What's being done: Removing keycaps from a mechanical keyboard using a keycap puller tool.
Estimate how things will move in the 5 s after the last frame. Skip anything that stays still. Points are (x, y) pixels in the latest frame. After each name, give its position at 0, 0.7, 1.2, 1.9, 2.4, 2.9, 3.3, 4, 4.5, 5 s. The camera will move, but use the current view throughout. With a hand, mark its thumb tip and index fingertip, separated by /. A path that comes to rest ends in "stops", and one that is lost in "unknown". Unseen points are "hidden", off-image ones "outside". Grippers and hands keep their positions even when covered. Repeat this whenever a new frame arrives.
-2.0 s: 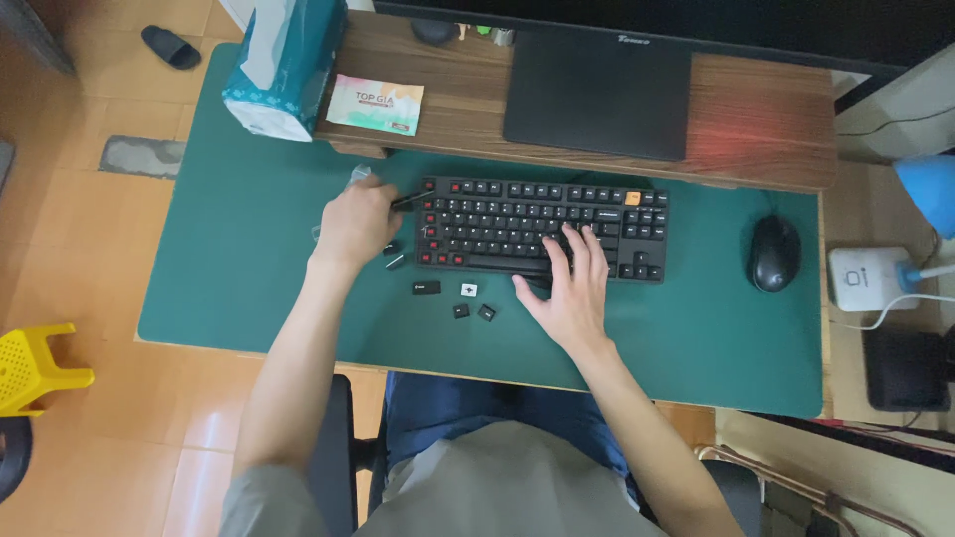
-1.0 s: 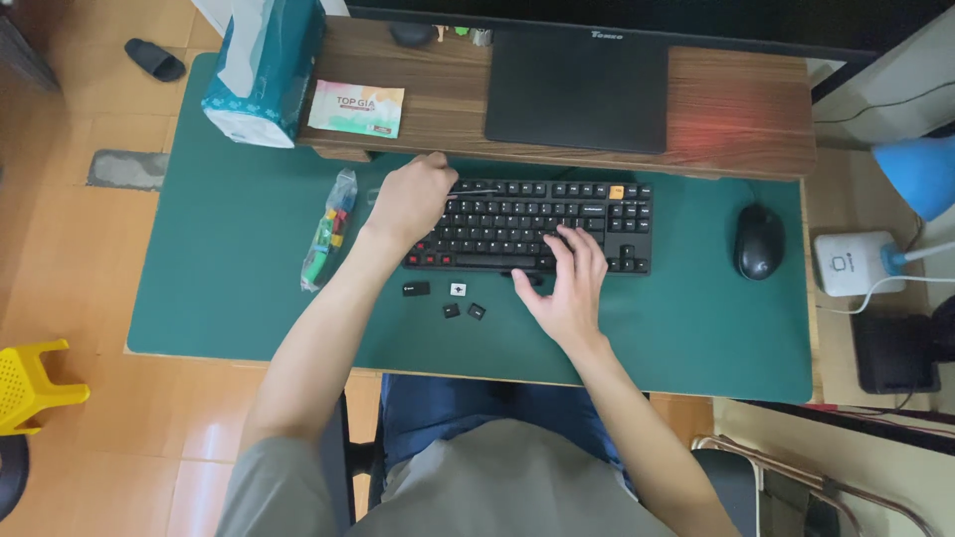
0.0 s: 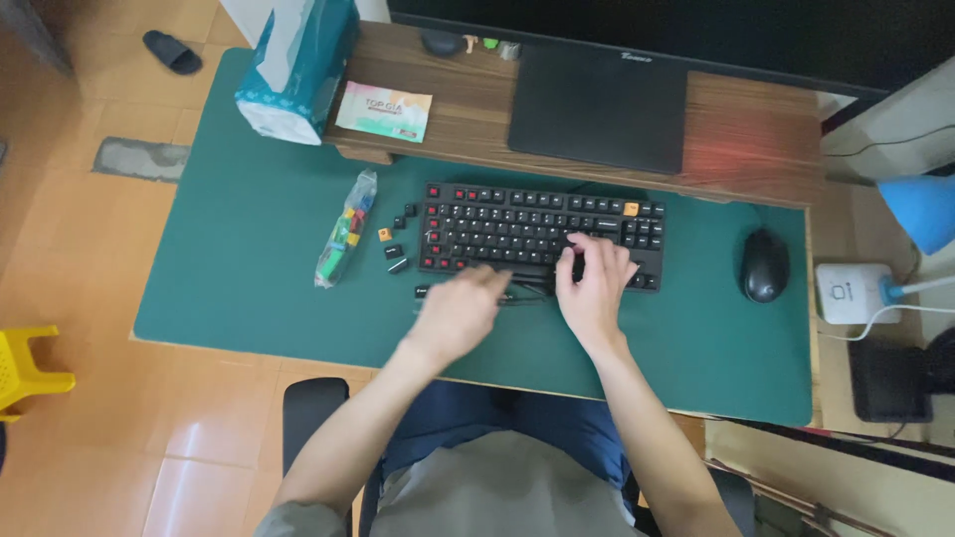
black wire keycap puller: (492, 297) (484, 189) (479, 192) (432, 280) (423, 298) (478, 204) (485, 196) (468, 207) (469, 297) (468, 229)
black keycap: (498, 195) hidden hidden (535, 301) stops
black keycap: (531, 198) (531, 198) (531, 198) (531, 198) (531, 198) hidden hidden (555, 195) (552, 300) (552, 301)
left hand: (489, 297)/(501, 289) (479, 204)/(476, 196) (483, 199)/(478, 190) (450, 284)/(454, 267) (440, 298)/(449, 290) (496, 205)/(502, 194) (508, 208)/(505, 202) (497, 215)/(507, 200) (488, 300)/(494, 291) (503, 231)/(509, 219)
right hand: (569, 251)/(569, 240) (502, 205)/(505, 195) (494, 196)/(497, 196) (535, 307)/(532, 293) (540, 296)/(543, 284) (537, 205)/(535, 191) (532, 208)/(533, 198) (554, 207)/(550, 193) (556, 309)/(553, 295) (576, 223)/(577, 211)

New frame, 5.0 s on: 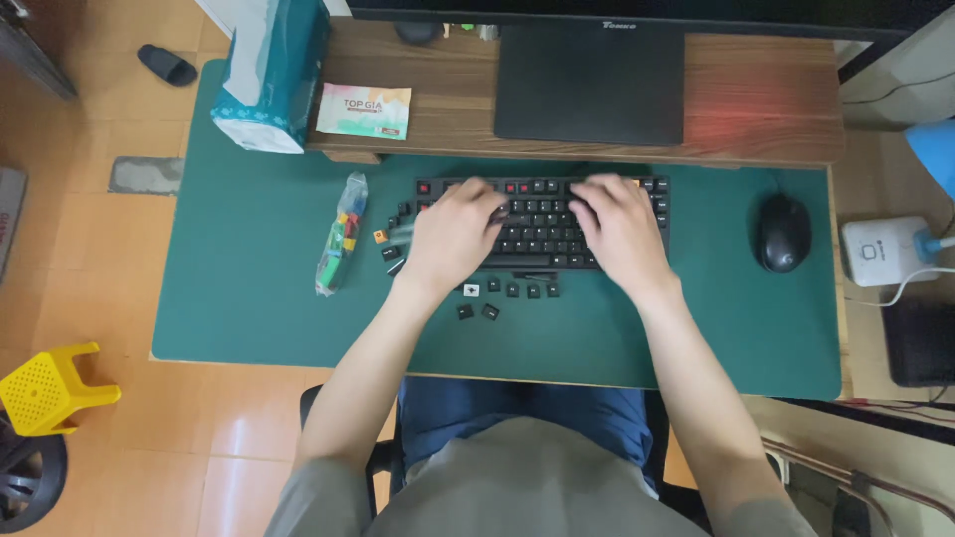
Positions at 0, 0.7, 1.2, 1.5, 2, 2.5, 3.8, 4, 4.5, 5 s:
black wire keycap puller: (460, 222) (514, 186) (451, 246) (486, 309) (480, 278) (547, 189) (529, 312) (526, 299) (572, 184) (577, 184)
black keycap: (552, 186) (575, 218) (592, 243) (579, 293) stops
black keycap: (587, 182) (587, 182) (587, 182) (587, 182) (587, 182) hidden (597, 296) stops
left hand: (496, 221)/(502, 207) (531, 191)/(533, 191) (499, 237)/(507, 227) (513, 314)/(516, 302) (523, 282)/(522, 265) (565, 192)/(573, 185) (560, 318)/(559, 311) (565, 304)/(569, 285) (594, 192)/(598, 186) (600, 188)/(606, 188)
right hand: (571, 205)/(572, 192) (563, 193)/(554, 181) (587, 252)/(585, 236) (580, 304)/(576, 289) (607, 262)/(604, 245) (597, 196)/(588, 181) (600, 307)/(595, 286) (616, 269)/(612, 253) (621, 196)/(613, 183) (625, 200)/(613, 185)

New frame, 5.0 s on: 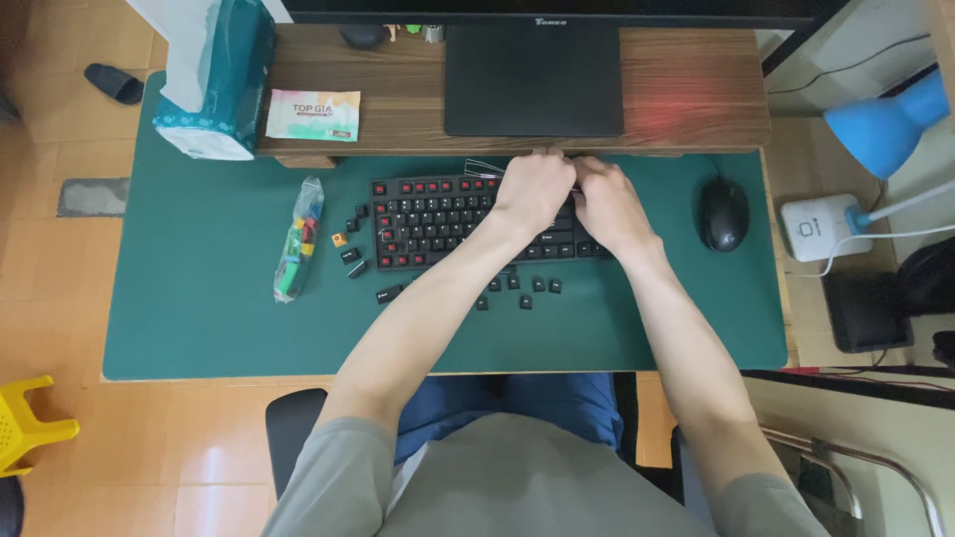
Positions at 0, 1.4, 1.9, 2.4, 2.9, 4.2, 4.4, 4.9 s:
black wire keycap puller: (530, 178) (550, 182) (557, 183) (558, 181) (521, 305) (474, 205) (407, 229) (360, 301)
left hand: (552, 180)/(557, 180) (573, 186)/(577, 180) (578, 180)/(584, 185) (574, 175)/(581, 179) (549, 301)/(547, 312) (519, 201)/(519, 191) (455, 213)/(447, 210) (401, 277)/(393, 277)
right hand: (575, 190)/(564, 177) (604, 181)/(598, 163) (605, 188)/(601, 179) (615, 184)/(608, 169) (590, 294)/(587, 284) (608, 180)/(601, 173) stops

